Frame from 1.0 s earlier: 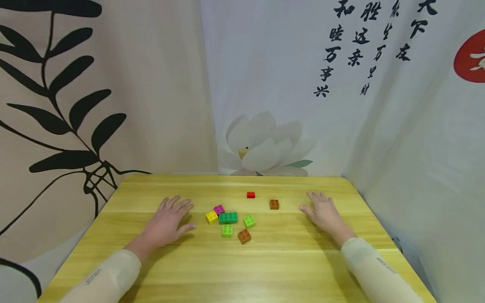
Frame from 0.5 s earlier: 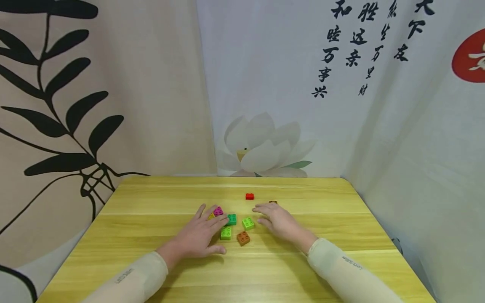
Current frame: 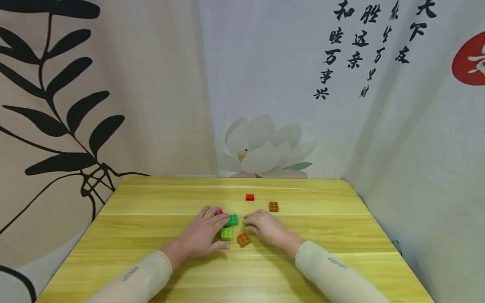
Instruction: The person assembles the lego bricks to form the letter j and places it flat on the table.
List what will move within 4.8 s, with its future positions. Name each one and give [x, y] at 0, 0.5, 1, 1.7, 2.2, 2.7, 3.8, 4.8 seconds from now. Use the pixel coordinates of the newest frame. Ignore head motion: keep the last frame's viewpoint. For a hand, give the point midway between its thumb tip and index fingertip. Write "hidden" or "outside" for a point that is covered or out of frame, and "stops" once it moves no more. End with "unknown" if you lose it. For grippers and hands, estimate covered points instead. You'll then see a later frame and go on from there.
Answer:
lime green square brick: [227, 234] [227, 234] [227, 234] [227, 234] [227, 234] [227, 234] [227, 233] [222, 222]
right hand: [240, 225] [242, 224] [238, 214] stops

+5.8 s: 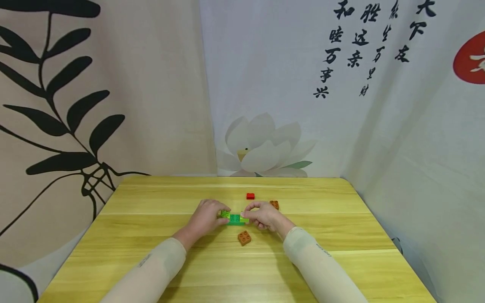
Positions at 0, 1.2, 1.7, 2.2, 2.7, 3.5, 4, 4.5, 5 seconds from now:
brown square brick: [244, 238] [244, 238] [244, 238] [242, 236] [246, 233] [257, 208] [247, 210] stops
right hand: [238, 213] [238, 211] [245, 221] [234, 238] [238, 234] [251, 207] [242, 209] [238, 210] [237, 210]

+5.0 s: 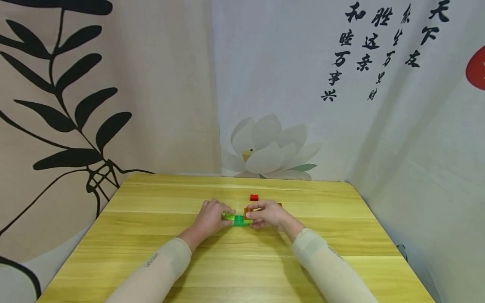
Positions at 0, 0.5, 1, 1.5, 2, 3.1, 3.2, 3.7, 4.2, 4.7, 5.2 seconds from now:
yellow square brick: hidden hidden hidden hidden [218, 216] [215, 218] [214, 218] [218, 207] [245, 207] [249, 209] [249, 210]
left hand: [230, 218] [231, 218] [230, 218] [230, 218] [222, 211] [213, 219] [212, 220] [217, 209] [244, 208] [247, 211] [246, 212]

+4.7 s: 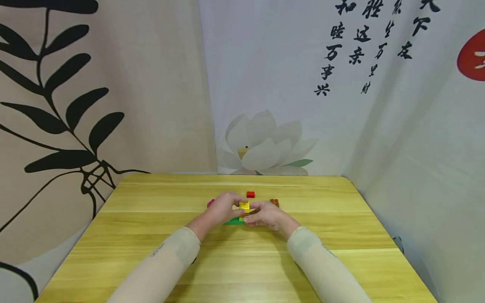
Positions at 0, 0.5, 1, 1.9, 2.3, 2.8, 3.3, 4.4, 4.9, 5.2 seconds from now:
brown square brick: [274, 203] [274, 203] [274, 203] [274, 203] [274, 203] [274, 203] [274, 203] [247, 200] [242, 204] [242, 204]
right hand: [241, 212] [240, 211] [239, 208] [238, 209] [238, 210] [247, 203] [278, 201] [243, 201] [239, 200] [238, 199]

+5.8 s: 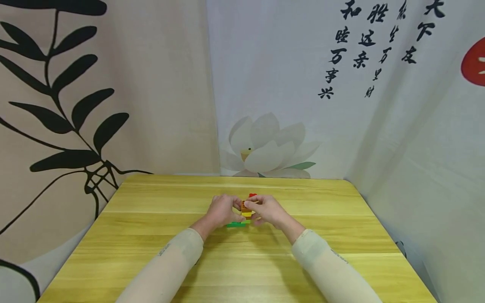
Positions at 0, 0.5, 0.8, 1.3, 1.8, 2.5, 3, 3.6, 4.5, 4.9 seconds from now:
magenta square brick: [215, 206] [215, 206] [215, 206] [215, 206] [215, 206] [215, 206] [216, 205] [239, 195] [245, 202] [246, 202]
left hand: [240, 213] [239, 214] [241, 211] [241, 208] [242, 209] [221, 194] [214, 205] [235, 196] [244, 203] [244, 204]

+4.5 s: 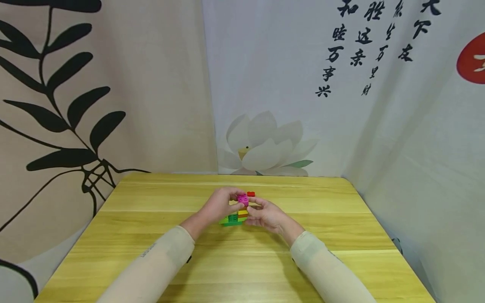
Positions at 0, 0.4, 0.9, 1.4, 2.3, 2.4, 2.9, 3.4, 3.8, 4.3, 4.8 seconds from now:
long dark green brick: [233, 221] [233, 221] [233, 221] [231, 220] [232, 222] [231, 222] [230, 222] [229, 219] [232, 230] stops
left hand: [241, 201] [242, 202] [242, 203] [240, 204] [240, 203] [240, 202] [223, 209] [219, 219] [224, 227] stops
right hand: [241, 203] [241, 197] [238, 200] [237, 200] [239, 199] [239, 199] [239, 202] [236, 190] [234, 203] [238, 211] [238, 209]

